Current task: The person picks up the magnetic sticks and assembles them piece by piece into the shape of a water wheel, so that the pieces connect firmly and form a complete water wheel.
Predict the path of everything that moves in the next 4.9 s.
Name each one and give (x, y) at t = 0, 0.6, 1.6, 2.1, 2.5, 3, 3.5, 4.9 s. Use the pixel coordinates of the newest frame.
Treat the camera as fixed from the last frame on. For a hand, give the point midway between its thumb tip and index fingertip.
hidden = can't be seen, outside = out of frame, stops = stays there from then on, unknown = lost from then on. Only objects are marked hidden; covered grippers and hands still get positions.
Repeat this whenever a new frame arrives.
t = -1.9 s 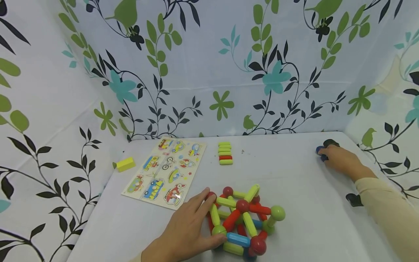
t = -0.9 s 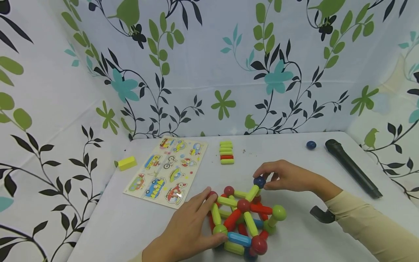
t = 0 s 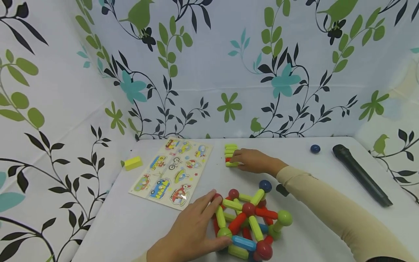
lime green magnetic stick: (232, 164) (236, 169) (277, 226) (272, 237) (275, 234) stops
red magnetic stick: (228, 159) (228, 159) (228, 159) (228, 159) (228, 159) (228, 159) (228, 159) (264, 161)
right hand: (231, 166) (233, 170) (273, 226) (266, 241) (271, 229) (279, 223) (266, 163) (259, 165)

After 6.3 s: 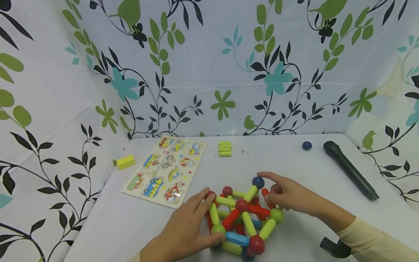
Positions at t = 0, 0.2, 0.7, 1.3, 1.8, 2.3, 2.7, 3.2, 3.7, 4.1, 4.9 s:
dark blue magnetic ball: (258, 182) (261, 184) (261, 185) (272, 212) (270, 224) stops
lime green magnetic stick: (267, 229) (267, 229) (267, 229) (237, 242) (227, 245) stops
red magnetic stick: (268, 197) (268, 197) (268, 198) (264, 228) (258, 238) stops
lime green magnetic stick: (225, 154) (225, 154) (225, 154) (225, 154) (225, 154) (224, 155) (230, 161) (253, 189) (253, 194) stops
left hand: (218, 213) (218, 213) (218, 213) (200, 204) (211, 213) (212, 218) stops
right hand: (256, 186) (257, 187) (258, 186) (270, 204) (235, 156) (221, 156) (228, 163) (250, 188) (249, 195) (243, 163) (225, 156)

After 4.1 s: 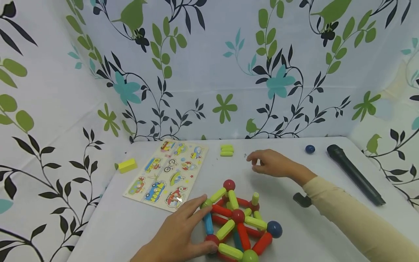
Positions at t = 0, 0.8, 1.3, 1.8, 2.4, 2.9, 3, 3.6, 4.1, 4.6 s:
dark blue magnetic ball: (310, 149) (310, 149) (310, 149) (310, 149) (310, 149) (308, 149) (308, 151) (266, 178) (257, 194) (257, 192)
lime green magnetic stick: (227, 154) (228, 159) (242, 167) (250, 203) stops
right hand: (245, 167) (227, 159) (239, 169) (248, 205) (263, 164) (303, 147) (304, 151) (261, 178) (252, 196) (247, 195)

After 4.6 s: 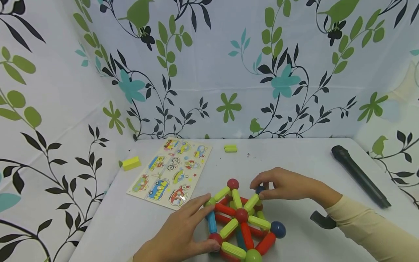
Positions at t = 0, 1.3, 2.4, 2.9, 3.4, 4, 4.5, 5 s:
lime green magnetic stick: (230, 150) (230, 151) (246, 181) (245, 185) (246, 187) stops
lime green magnetic stick: (230, 146) (230, 146) (230, 146) (230, 146) (230, 146) (230, 146) (233, 151) (262, 163)
right hand: (250, 195) (229, 152) (241, 184) (239, 187) (238, 189) (230, 146) (230, 152) (252, 160)

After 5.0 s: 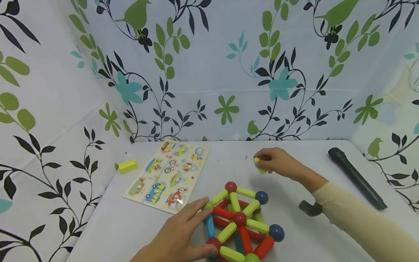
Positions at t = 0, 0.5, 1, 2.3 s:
lime green magnetic stick: (260, 166) (274, 211) stops
right hand: (250, 162) (261, 197) stops

